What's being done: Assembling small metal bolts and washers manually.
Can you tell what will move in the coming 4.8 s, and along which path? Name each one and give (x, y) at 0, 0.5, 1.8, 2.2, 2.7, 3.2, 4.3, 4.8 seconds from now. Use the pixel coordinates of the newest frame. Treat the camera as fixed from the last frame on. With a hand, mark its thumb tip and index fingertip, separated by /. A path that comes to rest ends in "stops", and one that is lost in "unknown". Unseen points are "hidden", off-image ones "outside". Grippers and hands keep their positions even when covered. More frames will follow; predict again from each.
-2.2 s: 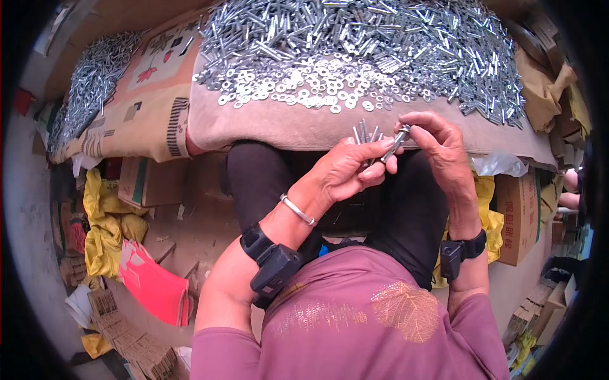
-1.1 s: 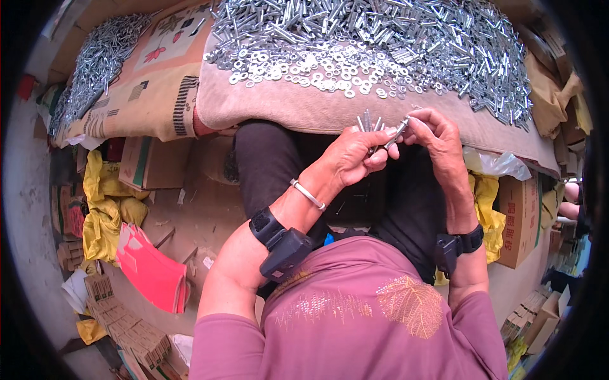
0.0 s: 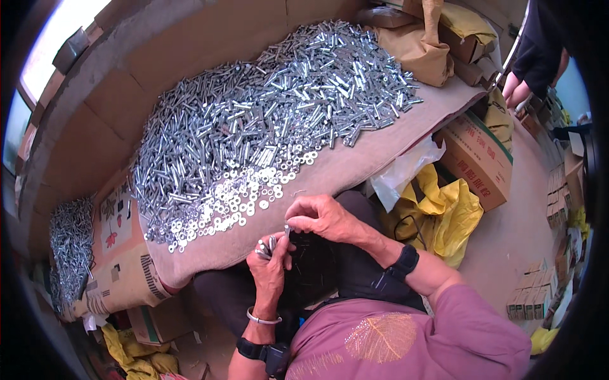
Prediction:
bunch of steel bolts: (265, 249) (251, 250) (252, 255) (254, 249) (272, 250) (266, 248) (253, 252) (269, 240)
steel bolt with sleeve: (286, 233) (270, 230) hidden hidden hidden hidden hidden hidden
steel bolt: hidden hidden (271, 233) (278, 228) (302, 230) (297, 230) (274, 237) (290, 224)
steel sleeve: hidden hidden hidden (285, 166) (309, 194) (312, 212) (275, 242) (292, 231)
left hand: (285, 238)/(288, 237) (265, 237)/(267, 234) (267, 240)/(270, 237) (273, 236)/(275, 231) (294, 238)/(298, 231) (289, 237)/(291, 230) (268, 238)/(275, 235) (285, 226)/(291, 221)
right hand: (291, 222)/(288, 220) (277, 253)/(273, 240) (269, 143)/(275, 136) (290, 157)/(287, 160) (315, 195)/(309, 191) (322, 203)/(315, 204) (272, 202)/(261, 197) (317, 195)/(310, 188)

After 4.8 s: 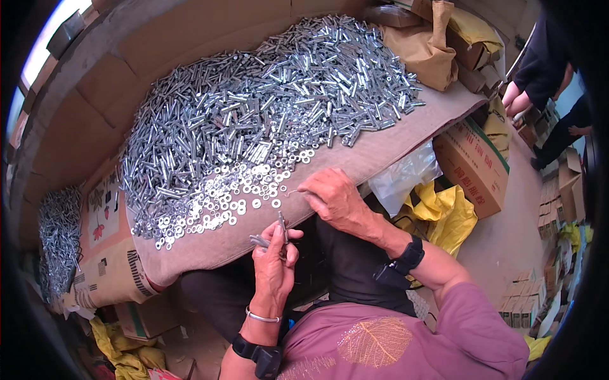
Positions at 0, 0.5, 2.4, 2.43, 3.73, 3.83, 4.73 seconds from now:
bunch of steel bolts: (260, 241) (253, 239) (241, 233) (241, 233) (262, 249) (267, 248) hidden
steel bolt: (283, 226) (277, 225) (264, 220) (264, 220) hidden hidden hidden
steel sleeve: (285, 233) (279, 231) (265, 226) (265, 225) hidden hidden hidden
left hand: (277, 228)/(284, 223) (271, 225)/(278, 225) (257, 219)/(267, 218) (257, 219)/(268, 219) (286, 234)/(287, 235) (291, 233)/(292, 236) (265, 238)/(271, 244)
right hand: (312, 197)/(305, 189) (278, 187)/(279, 184) (270, 177)/(271, 176) (268, 178)/(268, 176) (292, 224)/(291, 217) (290, 222)/(295, 216) (267, 252)/(263, 233)

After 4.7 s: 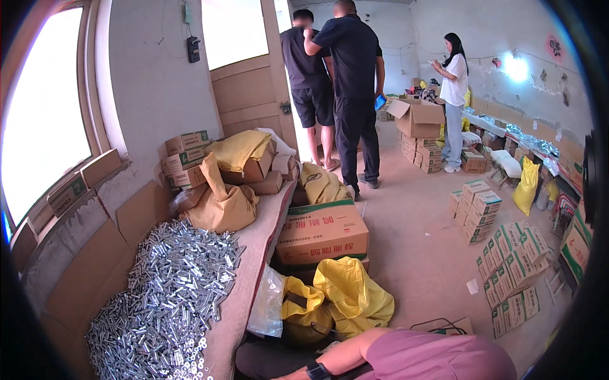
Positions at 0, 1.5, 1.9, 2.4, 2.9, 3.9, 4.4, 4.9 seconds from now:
right hand: outside outside (225, 371)/(224, 371) (182, 338)/(185, 331) (182, 344)/(183, 342) (235, 375)/(234, 378) outside (216, 379)/(210, 374)

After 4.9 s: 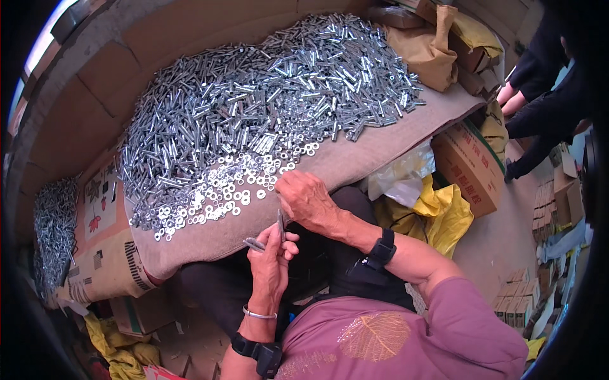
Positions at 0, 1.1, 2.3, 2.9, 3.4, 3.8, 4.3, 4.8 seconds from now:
bunch of steel bolts: (255, 245) (257, 232) (255, 225) (268, 230) (264, 256) (239, 250) (262, 246) (258, 237)
steel bolt: (281, 225) (284, 214) (283, 207) (300, 220) (290, 232) (261, 226) hidden hidden
left hand: (274, 229)/(282, 225) (278, 216)/(284, 215) (276, 208)/(285, 207) (288, 222)/(301, 223) (288, 238)/(289, 234) (258, 235)/(260, 233) (286, 238)/(294, 234) (279, 228)/(284, 223)
right hand: (281, 197)/(282, 187) (289, 182)/(293, 178) (290, 163)/(290, 156) (309, 205)/(301, 198) (290, 220)/(295, 215) (268, 239)/(263, 238) (281, 228)/(279, 226) (319, 142)/(320, 133)

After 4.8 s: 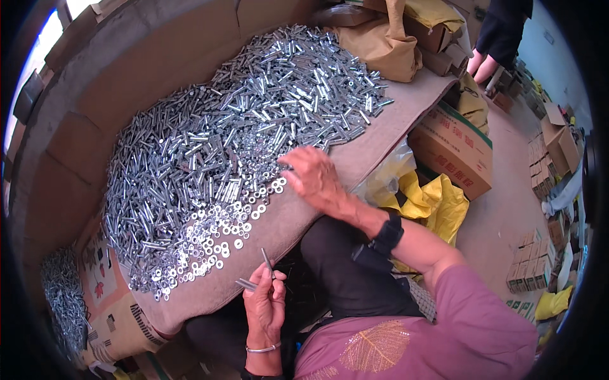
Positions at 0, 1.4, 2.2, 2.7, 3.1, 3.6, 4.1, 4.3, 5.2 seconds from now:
bunch of steel bolts: (246, 284) (264, 294) (241, 288) hidden hidden hidden hidden hidden hidden
steel bolt: (267, 261) (293, 276) (261, 266) hidden hidden hidden hidden hidden hidden
left hand: (264, 271)/(269, 264) (287, 284)/(292, 276) (256, 275)/(263, 265) (254, 251)/(261, 242) (264, 260)/(273, 253) (270, 258)/(280, 252) (292, 261)/(299, 251) (287, 258)/(294, 249) (284, 270)/(291, 269)
right hand: (284, 178)/(283, 167) (291, 279)/(291, 272) (254, 227)/(247, 218) (246, 224)/(251, 220) (257, 229)/(261, 221) (270, 229)/(271, 225) (286, 237)/(284, 234) (291, 239)/(292, 238) (287, 262)/(278, 251)

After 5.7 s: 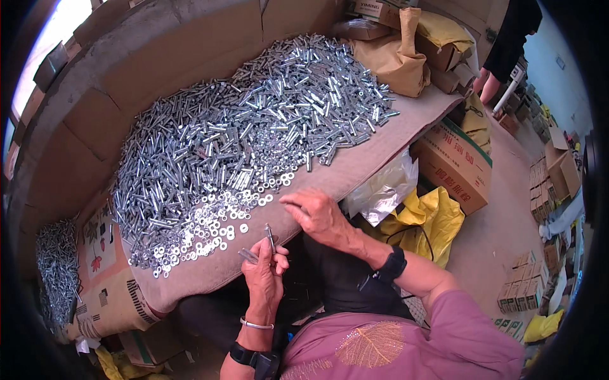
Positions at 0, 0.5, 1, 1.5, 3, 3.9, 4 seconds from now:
bunch of steel bolts: (248, 256) (247, 250) (261, 259) (264, 275) (245, 257) (261, 263) (261, 264)
steel bolt: (270, 238) (268, 231) (285, 245) (281, 255) hidden hidden hidden
steel bolt: hidden hidden hidden hidden (264, 240) (288, 242) (289, 243)
left hand: (265, 241)/(274, 240) (264, 235)/(272, 235) (275, 249)/(288, 249) (278, 262)/(280, 261) (261, 248)/(268, 242) (282, 253)/(286, 247) (282, 253)/(287, 247)
right hand: (288, 210)/(286, 201) (280, 193)/(279, 190) (287, 229)/(286, 227) (284, 245)/(283, 242) (275, 213)/(279, 214) (295, 214)/(289, 196) (294, 218)/(287, 201)

